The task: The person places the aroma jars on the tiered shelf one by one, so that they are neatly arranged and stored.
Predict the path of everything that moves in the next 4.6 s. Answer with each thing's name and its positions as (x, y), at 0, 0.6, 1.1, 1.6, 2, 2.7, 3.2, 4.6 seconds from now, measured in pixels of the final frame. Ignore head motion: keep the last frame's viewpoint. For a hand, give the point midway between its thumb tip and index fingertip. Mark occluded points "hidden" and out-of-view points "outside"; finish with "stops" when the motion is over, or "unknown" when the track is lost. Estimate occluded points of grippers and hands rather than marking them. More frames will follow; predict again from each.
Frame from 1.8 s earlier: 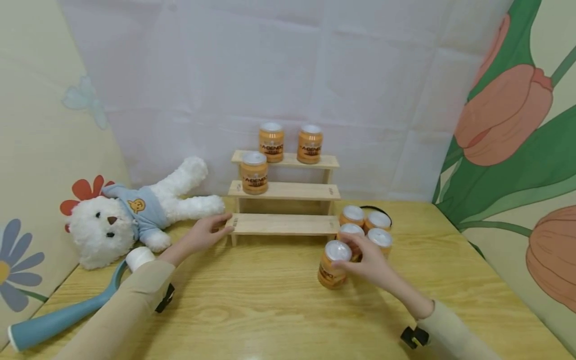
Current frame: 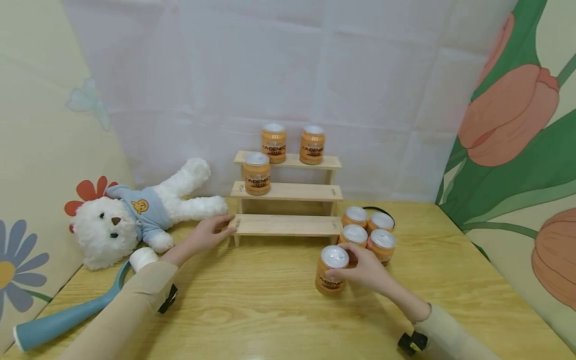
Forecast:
orange aroma jar with white lid: (332, 270) (329, 252) (318, 222) (306, 198) (296, 187) (293, 180) (292, 178) (290, 175)
right hand: (312, 258) (309, 240) (299, 207) (287, 184) (279, 171) (277, 167) (278, 165) (282, 165)

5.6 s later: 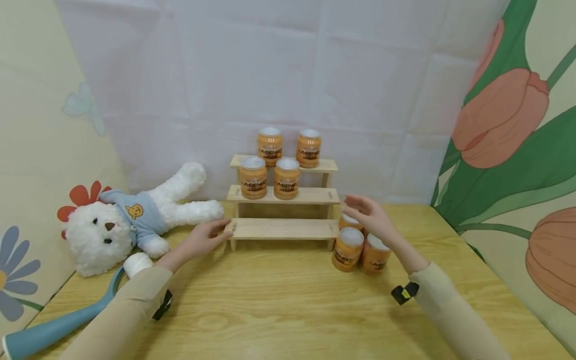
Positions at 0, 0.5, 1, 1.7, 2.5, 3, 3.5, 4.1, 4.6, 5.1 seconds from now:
orange aroma jar with white lid: (375, 255) (375, 255) (375, 255) (374, 254) (376, 259) (376, 264) (371, 234) (353, 219) (339, 202) (327, 191)
right hand: (325, 201) (343, 223) (356, 234) (357, 239) (358, 248) (359, 250) (356, 221) (336, 204) (324, 189) (313, 176)

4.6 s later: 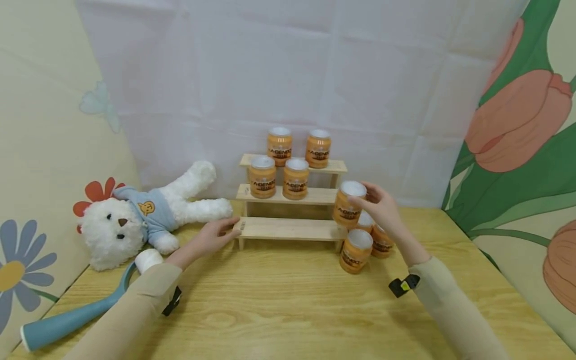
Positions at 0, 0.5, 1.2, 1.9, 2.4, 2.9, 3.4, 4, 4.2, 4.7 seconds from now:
orange aroma jar with white lid: (349, 204) (337, 192) (330, 184) stops
right hand: (333, 190) (322, 177) (315, 172) (312, 171) (312, 171) (312, 171) (316, 176) (332, 199) (336, 207) (338, 228)

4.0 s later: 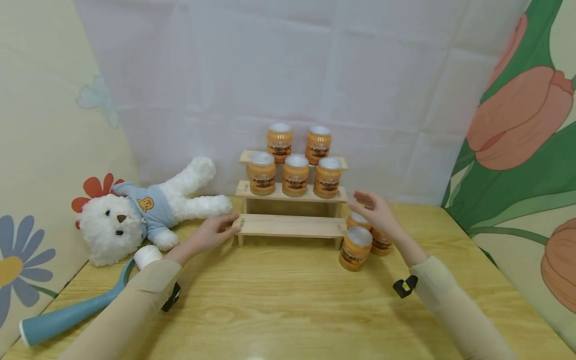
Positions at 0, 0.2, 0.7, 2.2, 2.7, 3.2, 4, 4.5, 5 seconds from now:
orange aroma jar with white lid: (356, 248) (356, 248) (356, 248) (354, 252) (345, 258) (325, 251) (287, 227) (270, 223) (263, 215)
right hand: (332, 196) (336, 204) (337, 226) (335, 241) (326, 245) (305, 235) (268, 216) (250, 211) (244, 205)

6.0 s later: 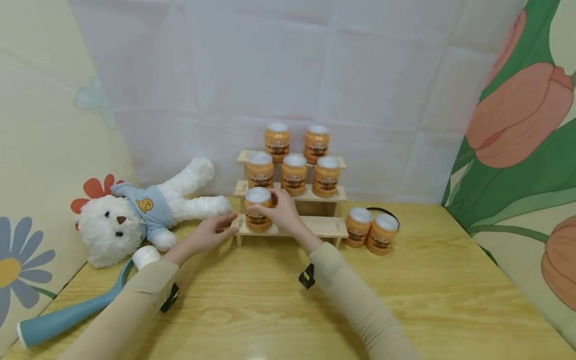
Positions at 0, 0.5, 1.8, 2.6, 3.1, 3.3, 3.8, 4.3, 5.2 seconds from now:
orange aroma jar with white lid: (382, 234) (382, 234) (382, 234) (382, 234) (382, 234) (382, 234) (382, 236) (381, 238) (360, 240)
right hand: (239, 199) (240, 198) (284, 201) (335, 203) (357, 210) (362, 214) (361, 218) (360, 230) (340, 227)

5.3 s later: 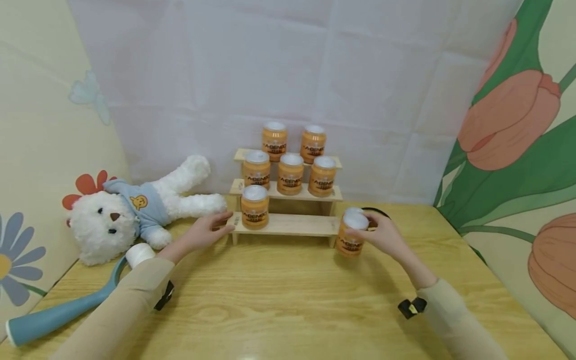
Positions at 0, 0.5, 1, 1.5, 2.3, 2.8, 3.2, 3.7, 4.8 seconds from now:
orange aroma jar with white lid: (351, 235) (326, 224) (307, 221) (296, 213) (291, 209) stops
right hand: (331, 222) (306, 210) (289, 205) (279, 201) (273, 200) (272, 200) (276, 200) (304, 200) (332, 214)

